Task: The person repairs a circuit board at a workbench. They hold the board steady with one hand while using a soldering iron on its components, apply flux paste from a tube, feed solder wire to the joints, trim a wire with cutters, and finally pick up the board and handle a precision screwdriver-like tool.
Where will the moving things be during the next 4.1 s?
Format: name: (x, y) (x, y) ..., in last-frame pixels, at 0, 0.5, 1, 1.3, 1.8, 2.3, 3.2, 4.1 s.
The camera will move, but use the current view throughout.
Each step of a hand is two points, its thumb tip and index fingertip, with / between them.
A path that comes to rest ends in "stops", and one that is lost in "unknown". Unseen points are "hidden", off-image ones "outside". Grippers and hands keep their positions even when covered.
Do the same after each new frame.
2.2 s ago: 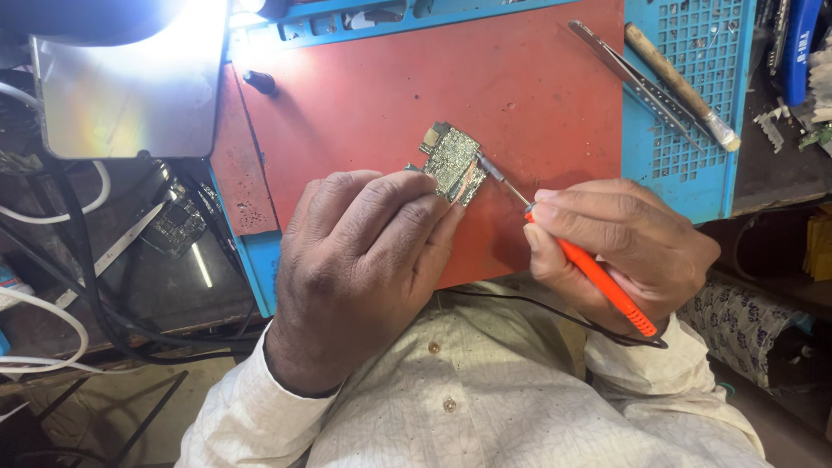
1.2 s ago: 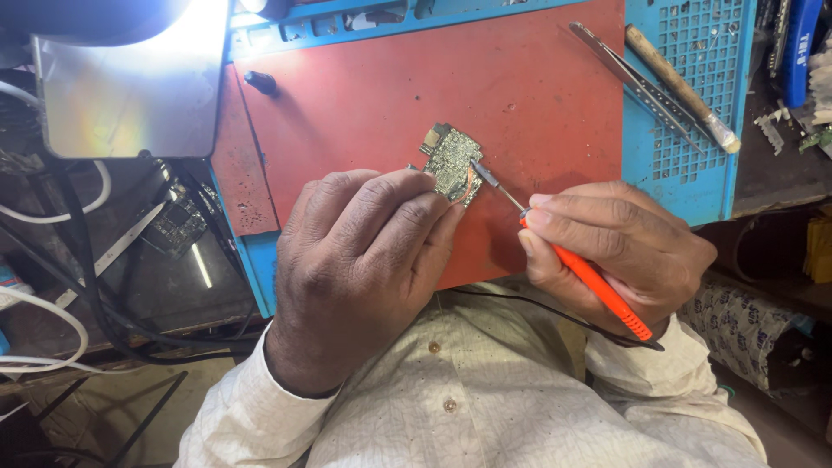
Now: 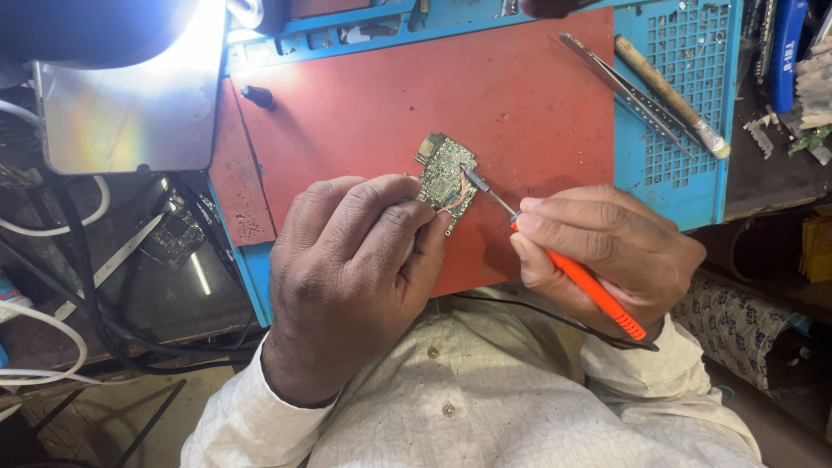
orange soldering iron: (559, 257) (565, 248) (552, 254) (551, 242) (550, 244) (534, 237) (529, 215) (522, 213)
spool of copper desoldering wick: (406, 244) (403, 244) (395, 243) (390, 238) (385, 234) (377, 228) (367, 224) (357, 223)
left hand: (441, 217)/(423, 212) (435, 213)/(421, 207) (426, 212)/(411, 205) (419, 206)/(405, 203) (415, 202)/(399, 195) (405, 198)/(392, 190) (395, 192)/(377, 185) (386, 186)/(372, 180)
right hand: (519, 233)/(532, 212) (517, 231)/(529, 208) (515, 234)/(523, 213) (509, 225)/(522, 202) (500, 222)/(509, 199) (491, 210)/(500, 183) (483, 201)/(491, 172) (480, 200)/(487, 169)

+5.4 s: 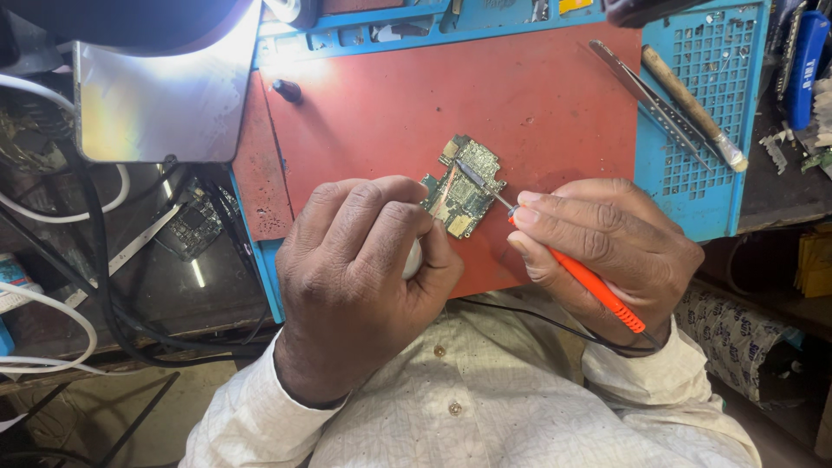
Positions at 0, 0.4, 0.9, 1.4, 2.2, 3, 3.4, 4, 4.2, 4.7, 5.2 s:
orange soldering iron: (558, 256) (536, 269) (545, 268) (547, 274) (557, 262) (570, 287) (565, 298) (571, 291) (575, 290) (568, 289) (580, 309)
spool of copper desoldering wick: (410, 257) (390, 270) (396, 271) (403, 274) (406, 265) (407, 290) (410, 306) (420, 299) (422, 299) (416, 303) (413, 315)
left hand: (431, 220)/(419, 224) (406, 235)/(397, 240) (419, 237)/(407, 243) (426, 240)/(414, 246) (442, 235)/(418, 232) (435, 285)/(417, 254) (438, 300)/(422, 275) (452, 295)/(430, 271) (455, 296)/(431, 274) (450, 300)/(424, 278) (451, 310)/(421, 289)
right hand: (510, 243)/(525, 214) (490, 253)/(501, 228) (497, 249)/(504, 240) (505, 252)/(516, 234) (510, 240)/(521, 226) (529, 269)/(539, 254) (520, 282)/(531, 272) (530, 261)/(540, 258) (533, 259)/(551, 244) (529, 266)/(546, 252) (525, 281)/(534, 284)

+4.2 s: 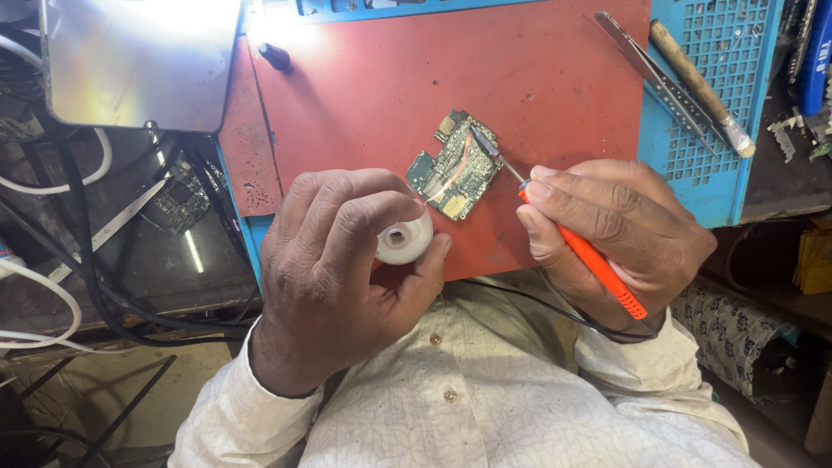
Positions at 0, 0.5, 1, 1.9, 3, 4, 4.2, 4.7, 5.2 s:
orange soldering iron: (564, 234) (557, 234) (568, 253) (577, 278) (581, 274) (585, 280) (588, 282) (600, 277) (595, 291)
spool of copper desoldering wick: (400, 237) (394, 240) (390, 251) (407, 272) (411, 275) (417, 267) (418, 269) (429, 268) (430, 272)
left hand: (438, 239)/(409, 204) (431, 242)/(401, 208) (432, 253)/(397, 218) (441, 267)/(423, 248) (439, 268)/(425, 249) (446, 263)/(432, 242) (447, 262)/(434, 241) (456, 262)/(444, 238) (458, 263)/(448, 246)
right hand: (522, 204)/(540, 183) (518, 213)/(535, 194) (512, 226)/(521, 226) (542, 245)/(556, 234) (541, 251)/(549, 241) (546, 255)/(555, 245) (550, 256)/(558, 247) (562, 252)/(575, 242) (555, 260)/(563, 253)

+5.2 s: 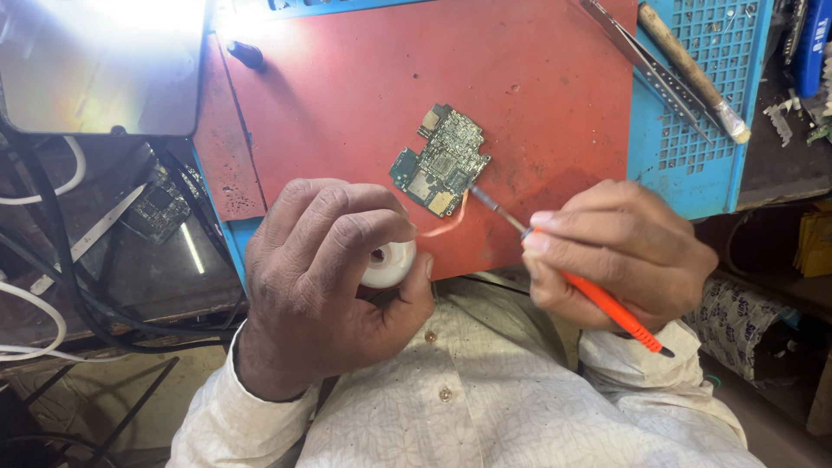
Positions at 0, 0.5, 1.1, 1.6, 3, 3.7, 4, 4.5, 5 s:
orange soldering iron: (571, 278) (558, 285) (535, 288) (518, 282) (515, 274) (523, 274) (513, 266) (503, 274) (495, 272)
spool of copper desoldering wick: (383, 259) (375, 266) (367, 267) (355, 274) (348, 275) (351, 271) (346, 273) (330, 274) (328, 272)
left hand: (418, 250)/(398, 229) (402, 251)/(397, 234) (413, 242)/(394, 240) (397, 243)/(379, 247) (382, 242)/(376, 241) (383, 239)/(378, 241) (376, 238)/(371, 243) (356, 236)/(353, 242) (356, 233)/(349, 239)
right hand: (530, 245)/(535, 237) (516, 256)/(522, 251) (493, 265)/(501, 253) (486, 257)/(482, 248) (485, 246)/(484, 233) (492, 248)/(495, 236) (469, 246)/(469, 232) (479, 252)/(476, 235) (459, 248)/(458, 236)

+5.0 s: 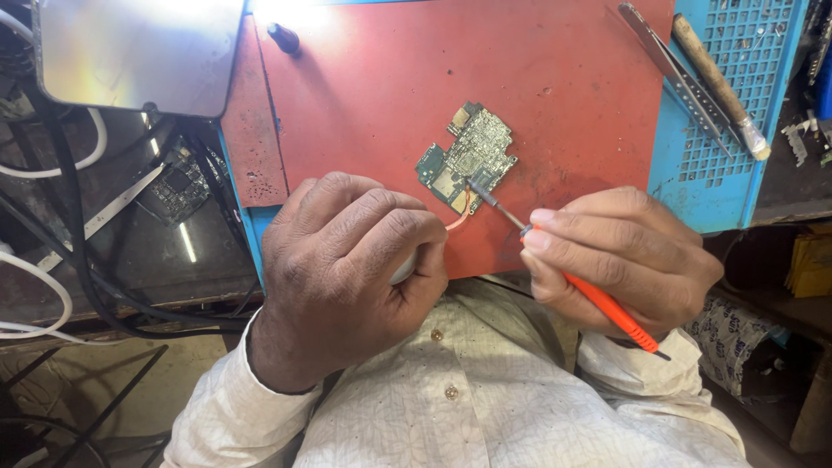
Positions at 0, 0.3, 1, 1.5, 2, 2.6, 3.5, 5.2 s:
orange soldering iron: (567, 277) (577, 263) (574, 263) (567, 267) (562, 268) (561, 263) (551, 263) outside
spool of copper desoldering wick: (402, 268) (401, 266) (397, 268) (392, 269) (389, 268) (388, 266) (380, 269) outside
left hand: (429, 229)/(429, 235) (427, 228)/(427, 234) (424, 229)/(423, 235) (420, 232)/(418, 238) (417, 228)/(416, 235) (416, 228)/(414, 234) (405, 228)/(403, 235) (504, 456)/(476, 442)
right hand: (524, 251)/(532, 238) (538, 253)/(547, 235) (529, 246)/(539, 228) (522, 243)/(531, 231) (524, 241)/(534, 226) (520, 244)/(530, 227) (508, 245)/(519, 229) outside

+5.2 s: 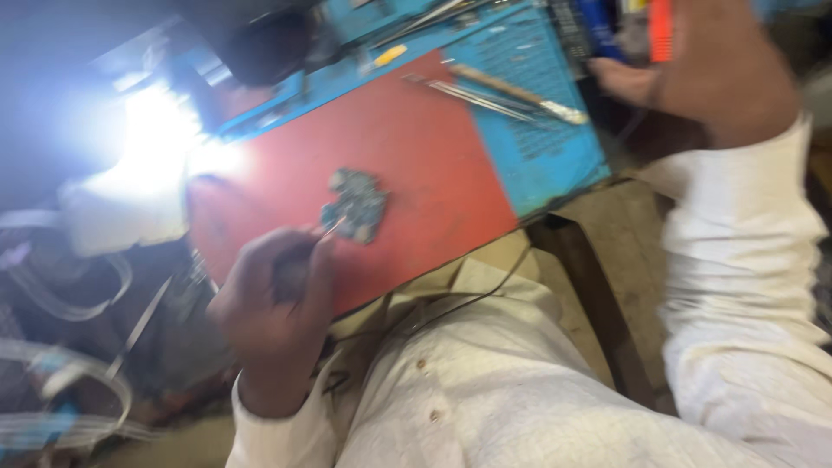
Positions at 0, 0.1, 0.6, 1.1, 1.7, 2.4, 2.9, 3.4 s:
orange soldering iron: (660, 29) (662, 23) (630, 103) (592, 197) (563, 202) (580, 198) (610, 189) (672, 14)
spool of copper desoldering wick: (293, 273) (289, 275) (344, 309) (483, 272) (485, 256) (503, 239) (511, 221) (452, 302)
blue-handled wire cutters: (598, 26) (598, 26) (675, 11) (560, 207) (537, 211) (551, 206) (574, 201) (627, 19)
left hand: (325, 241)/(303, 233) (319, 240)/(300, 229) (327, 253)/(334, 247) (473, 219)/(479, 211) (479, 213)/(478, 204) (504, 197)/(505, 189) (529, 186)/(521, 189) (426, 229)/(434, 233)
right hand: (611, 71)/outside (596, 69)/(639, 10) (577, 69)/(611, 18) (535, 231)/(568, 186) (513, 234)/(541, 189) (530, 216)/(563, 184) (565, 213)/(594, 185) (606, 32)/outside

